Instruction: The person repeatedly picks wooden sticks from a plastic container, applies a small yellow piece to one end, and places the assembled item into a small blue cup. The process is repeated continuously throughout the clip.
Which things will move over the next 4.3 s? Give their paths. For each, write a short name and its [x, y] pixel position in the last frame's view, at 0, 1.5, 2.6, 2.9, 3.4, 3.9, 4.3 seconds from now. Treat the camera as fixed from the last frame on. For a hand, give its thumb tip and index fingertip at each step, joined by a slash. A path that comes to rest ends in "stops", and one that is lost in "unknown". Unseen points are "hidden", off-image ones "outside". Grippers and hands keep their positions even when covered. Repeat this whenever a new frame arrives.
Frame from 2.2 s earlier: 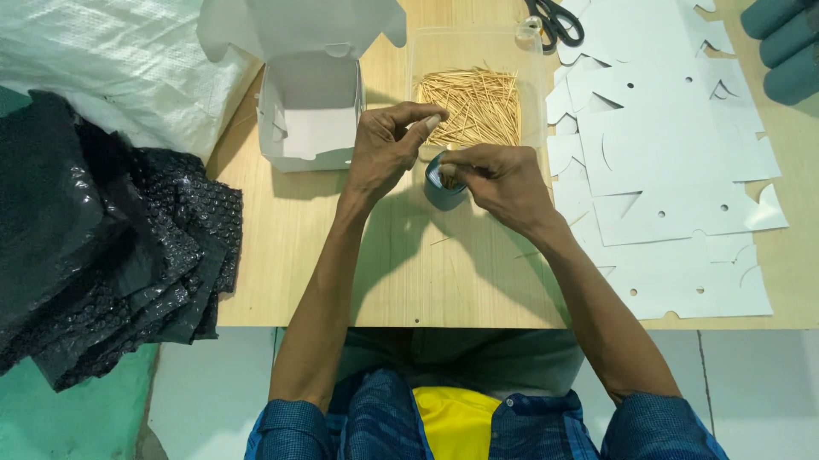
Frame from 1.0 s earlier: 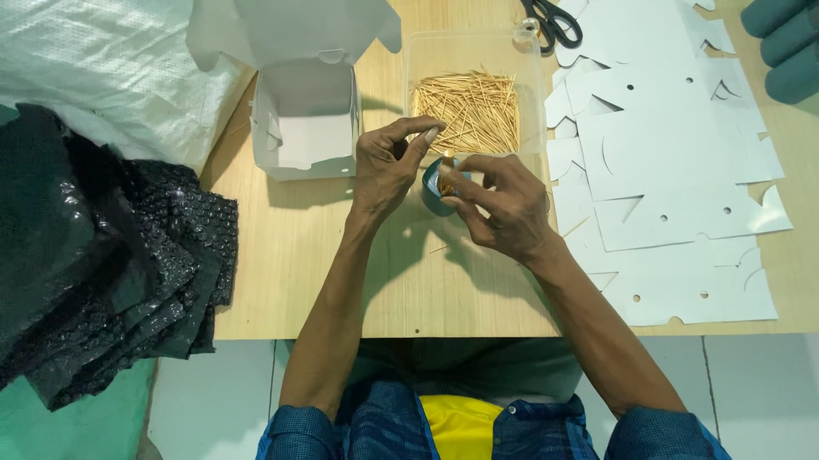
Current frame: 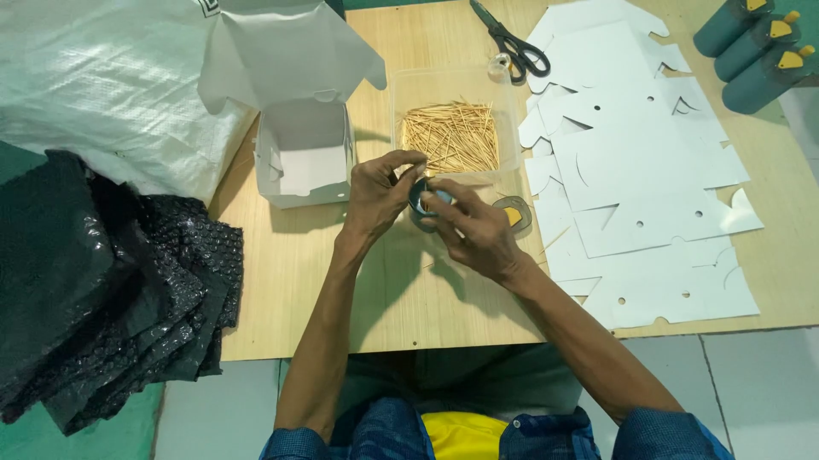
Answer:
small bunch of wooden toothpicks: hidden [463, 95] [444, 96] [450, 96] [437, 106] [438, 119] [440, 150]
left hand: [421, 166]/[431, 160] [433, 115]/[430, 105] [447, 104]/[446, 102] [448, 106]/[447, 101] [432, 106]/[433, 97] [443, 126]/[445, 111] [438, 160]/[440, 145]
right hand: [436, 211]/[420, 198] [459, 100]/[463, 106] [445, 114]/[440, 115] [449, 117]/[440, 120] [454, 104]/[448, 87] [444, 107]/[442, 89] [435, 137]/[435, 127]

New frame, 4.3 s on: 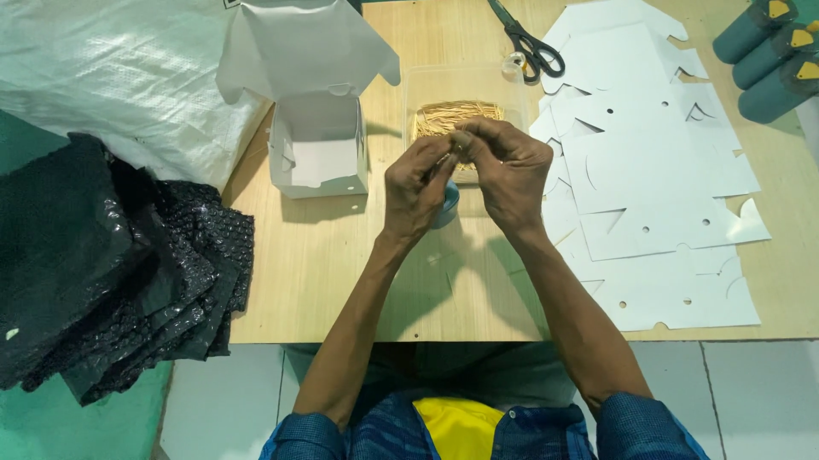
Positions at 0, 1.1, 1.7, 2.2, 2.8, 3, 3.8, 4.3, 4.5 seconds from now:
small bunch of wooden toothpicks: [458, 146] [429, 202] hidden hidden hidden hidden hidden hidden hidden
small bunch of wooden toothpicks: hidden hidden hidden hidden [480, 120] [480, 123] [467, 111] stops
left hand: [455, 156]/[458, 140] [432, 221]/[426, 194] [433, 222]/[426, 195] [445, 152]/[452, 143] [448, 137]/[450, 122] [482, 142]/[475, 131] [465, 127]/[473, 112] [470, 109]/[471, 104] [465, 113]/[464, 109]
right hand: [454, 132]/[455, 122] [424, 224]/[422, 200] [428, 228]/[425, 206] [495, 148]/[481, 138] [489, 122]/[480, 117] [480, 126]/[480, 125] [487, 111]/[480, 104] [471, 114]/[461, 117] [464, 126]/[452, 127]

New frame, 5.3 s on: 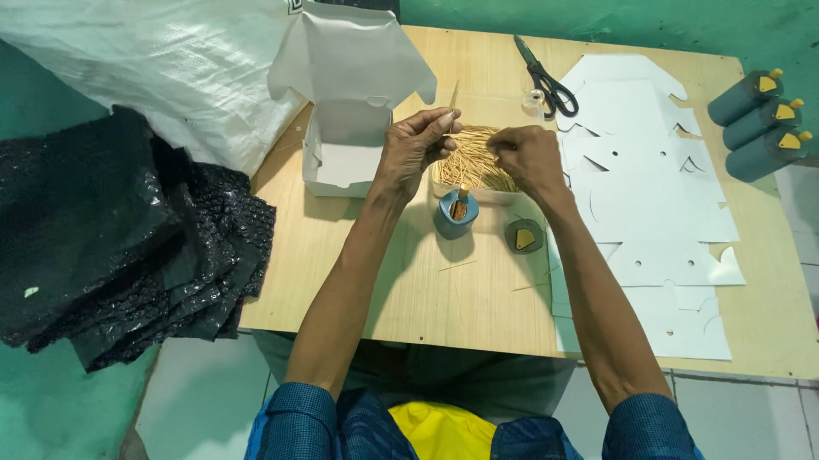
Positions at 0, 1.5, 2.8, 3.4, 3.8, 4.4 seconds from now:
small bunch of wooden toothpicks: [453, 106] [465, 109] [453, 199] hidden hidden hidden
left hand: [452, 115]/[454, 109] [460, 126]/[469, 120] [450, 191]/[456, 179] [443, 203]/[455, 189] [445, 205]/[454, 199] [450, 170]/[452, 164]
right hand: [494, 151]/[484, 143] [467, 105]/[478, 82] [459, 191]/[460, 176] [449, 220]/[447, 199] [447, 230]/[451, 201] [493, 162]/[488, 156]

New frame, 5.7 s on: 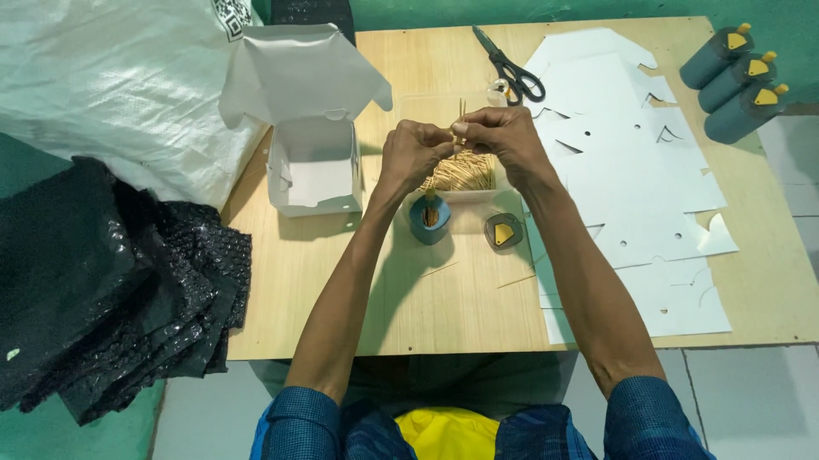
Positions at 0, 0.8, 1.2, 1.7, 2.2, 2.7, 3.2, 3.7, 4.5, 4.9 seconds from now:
small bunch of wooden toothpicks: [461, 123] [455, 120] [456, 120] [453, 123] [451, 118] [439, 114] [446, 115] [448, 116] [448, 117] [453, 121]
left hand: [457, 147]/[456, 136] [454, 134]/[453, 131] [454, 138]/[457, 131] [456, 140]/[455, 127] [454, 132]/[455, 125] [444, 127]/[444, 119] [450, 129]/[452, 123] [454, 130]/[455, 124] [448, 128]/[448, 122] [456, 132]/[456, 128]
right hand: [453, 127]/[457, 123] [453, 120]/[454, 118] [453, 116]/[454, 106] [453, 117]/[449, 96] [454, 117]/[461, 96] [469, 111]/[471, 98] [454, 112]/[452, 114] stops

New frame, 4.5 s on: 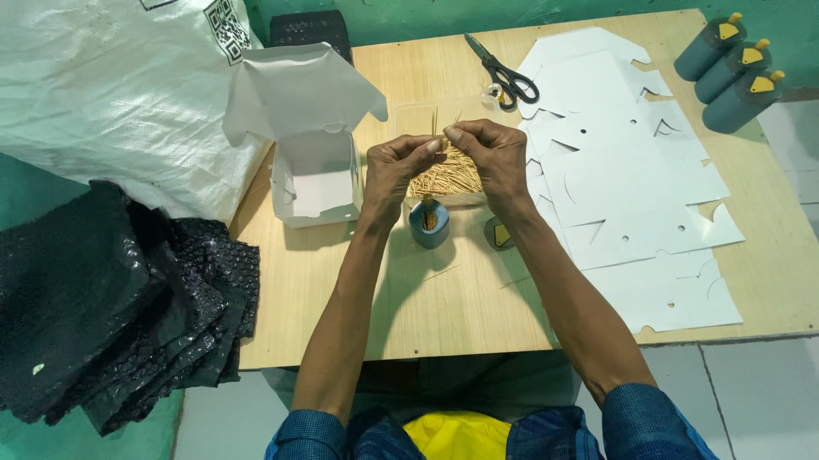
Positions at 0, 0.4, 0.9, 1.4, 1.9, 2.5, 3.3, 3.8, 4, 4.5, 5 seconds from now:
small bunch of wooden toothpicks: [439, 132] [444, 135] [438, 134] [436, 159] [427, 205] hidden hidden hidden hidden hidden hidden
left hand: [440, 143]/[440, 137] [447, 146]/[448, 141] [444, 146]/[445, 140] [442, 166]/[444, 154] [410, 207]/[409, 196] [436, 241]/[422, 209] [438, 247]/[423, 209] [441, 246]/[422, 210] [438, 246]/[423, 212] [439, 241]/[434, 210] [427, 206]/[426, 192]
right hand: [442, 128]/[444, 128] [448, 125]/[446, 128] [436, 131]/[437, 126] [435, 148]/[437, 131] [435, 198]/[434, 193] [438, 217]/[429, 220] [436, 220]/[427, 221] [446, 210]/[437, 204] [439, 225]/[432, 223] [436, 231]/[435, 221] [470, 167]/[467, 169]

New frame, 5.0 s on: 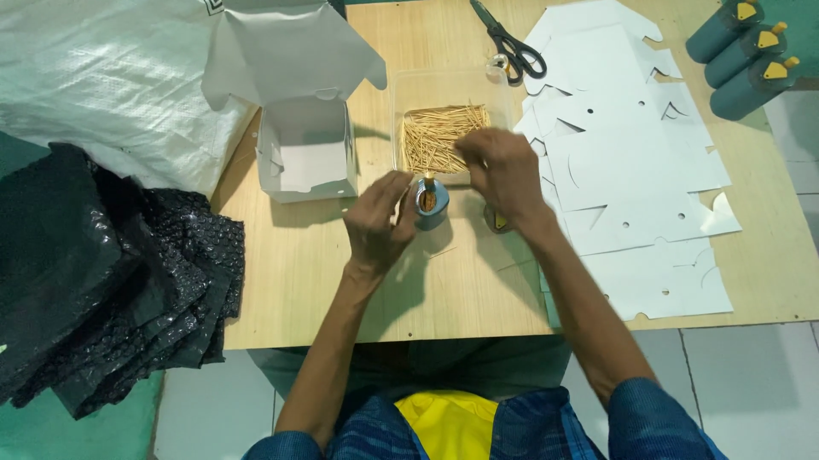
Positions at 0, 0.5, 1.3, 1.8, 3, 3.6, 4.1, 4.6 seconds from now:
small bunch of wooden toothpicks: hidden hidden [456, 114] [456, 108] [424, 110] [428, 111] [441, 114] [441, 152]
left hand: [415, 188]/[414, 174] [416, 130]/[426, 129] [456, 132]/[456, 122] [452, 124]/[456, 118] [425, 119]/[424, 116] [431, 121]/[426, 118] [441, 128]/[439, 122] [443, 159]/[445, 148]
right hand: [461, 149]/[457, 151] [440, 116]/[437, 123] [456, 106]/[459, 101] [457, 101]/[459, 103] [445, 139]/[441, 138] [462, 121]/[461, 112] [442, 110]/[445, 106] [438, 137]/[440, 121]

